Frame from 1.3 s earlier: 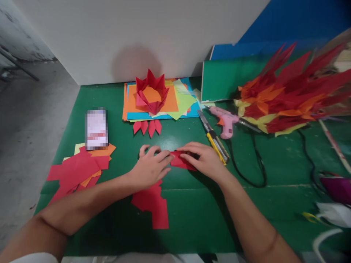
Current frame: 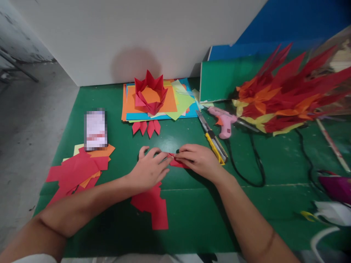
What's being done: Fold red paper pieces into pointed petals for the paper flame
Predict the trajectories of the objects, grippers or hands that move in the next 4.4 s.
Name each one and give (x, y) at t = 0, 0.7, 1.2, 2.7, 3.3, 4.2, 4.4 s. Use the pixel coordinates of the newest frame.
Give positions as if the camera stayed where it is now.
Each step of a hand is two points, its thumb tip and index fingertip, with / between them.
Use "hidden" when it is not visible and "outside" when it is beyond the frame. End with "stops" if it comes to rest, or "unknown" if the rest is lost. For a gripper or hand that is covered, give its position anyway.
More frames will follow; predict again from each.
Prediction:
red paper petal: (176, 161) (176, 161) (175, 161) (179, 161) (170, 159) (170, 156) (169, 157)
left hand: (169, 166)/(173, 159) (168, 165)/(171, 158) (168, 165)/(171, 159) (170, 166)/(173, 158) (167, 160)/(166, 161) (169, 160)/(164, 162) (168, 159)/(167, 160)
right hand: (178, 157)/(174, 159) (178, 157)/(175, 160) (178, 157)/(175, 161) (187, 157)/(184, 159) (173, 170)/(171, 163) (173, 162)/(169, 163) (172, 159)/(171, 161)

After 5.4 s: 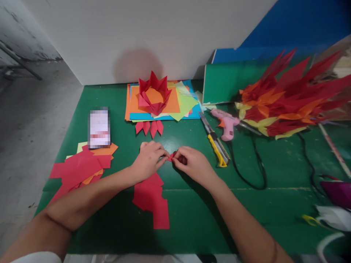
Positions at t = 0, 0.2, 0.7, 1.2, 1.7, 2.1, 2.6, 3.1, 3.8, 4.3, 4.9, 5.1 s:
left hand: (168, 156)/(168, 158) (165, 156)/(168, 158) (166, 156)/(169, 158) (169, 156)/(168, 158) (170, 156)/(168, 157) (170, 161)/(171, 160) (170, 153)/(167, 156) (174, 155)/(169, 157) (172, 154)/(167, 159) (171, 151)/(169, 161) (170, 148)/(167, 157) (169, 147)/(165, 156)
right hand: (175, 158)/(179, 162) (175, 158)/(177, 161) (177, 158)/(175, 162) (176, 160)/(177, 161) (178, 155)/(173, 150) (178, 157)/(177, 159) (174, 155)/(173, 154) (174, 155)/(175, 156) (174, 159)/(170, 160) (175, 161)/(168, 161) (176, 157)/(170, 155) (176, 155)/(169, 153)

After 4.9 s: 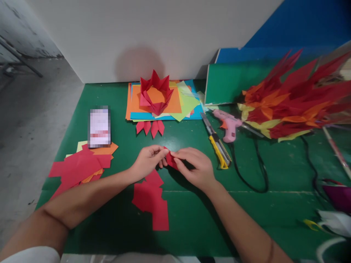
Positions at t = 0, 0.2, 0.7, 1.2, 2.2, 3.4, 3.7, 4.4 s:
left hand: (171, 149)/(167, 158) (170, 147)/(166, 156) (170, 152)/(166, 158) (169, 150)/(168, 158) (170, 153)/(166, 154) (170, 152)/(167, 155) (166, 145)/(167, 152) (171, 158)/(167, 160)

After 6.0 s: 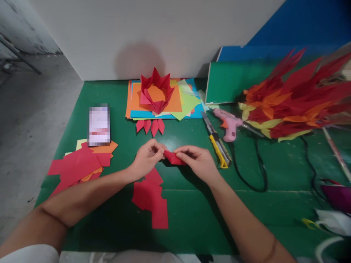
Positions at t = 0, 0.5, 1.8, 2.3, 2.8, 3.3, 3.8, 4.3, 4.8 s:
left hand: (166, 149)/(159, 152) (162, 154)/(172, 157) (170, 159)/(168, 161) (167, 156)/(166, 159) (167, 156)/(165, 158) (167, 155)/(165, 157) (167, 156)/(165, 157) (163, 156)/(166, 157) (163, 159)/(164, 155)
right hand: (175, 153)/(174, 153) (180, 150)/(180, 141) (173, 157)/(172, 160) (171, 155)/(172, 155) (170, 154)/(170, 156) (170, 153)/(170, 156) (170, 154)/(171, 156) (171, 154)/(167, 152) (172, 155)/(170, 156)

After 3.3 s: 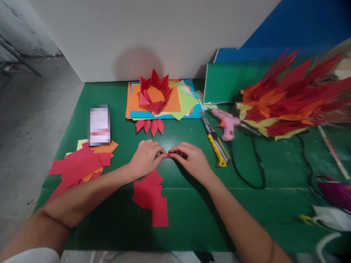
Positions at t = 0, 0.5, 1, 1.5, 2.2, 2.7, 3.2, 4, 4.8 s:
red paper petal: (169, 155) (168, 155) (169, 155) (170, 155) (171, 153) (171, 153) (172, 156) (174, 156) (176, 153)
left hand: (166, 154)/(165, 157) (167, 156)/(165, 156) (163, 156)/(166, 157) (163, 158)/(164, 155) (169, 152)/(166, 155) (168, 147)/(167, 155) (174, 156)/(167, 161) (172, 155)/(168, 159) (162, 150)/(162, 152)
right hand: (170, 152)/(170, 155) (170, 153)/(171, 155) (171, 153)/(167, 152) (171, 155)/(170, 155) (174, 154)/(172, 154) (174, 155)/(176, 150) (171, 159)/(174, 152) (171, 158)/(173, 155) (174, 154)/(177, 156)

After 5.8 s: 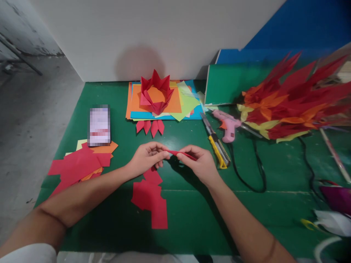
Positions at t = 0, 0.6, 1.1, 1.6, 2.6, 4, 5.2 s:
red paper petal: (178, 153) (182, 145) (168, 126) stops
pile of small red paper pieces: (150, 198) (150, 198) (150, 198) (150, 198) (152, 194) (160, 176) (160, 176)
left hand: (171, 152)/(167, 151) (161, 140)/(160, 143) (139, 126)/(141, 121) (93, 125)/(100, 117) (156, 180)/(152, 149) (156, 153)/(165, 140) (161, 146)/(163, 146)
right hand: (176, 154)/(178, 155) (181, 143)/(181, 143) (166, 132)/(166, 123) (167, 130)/(165, 125) (153, 173)/(149, 164) (168, 156)/(166, 144) (174, 147)/(178, 142)

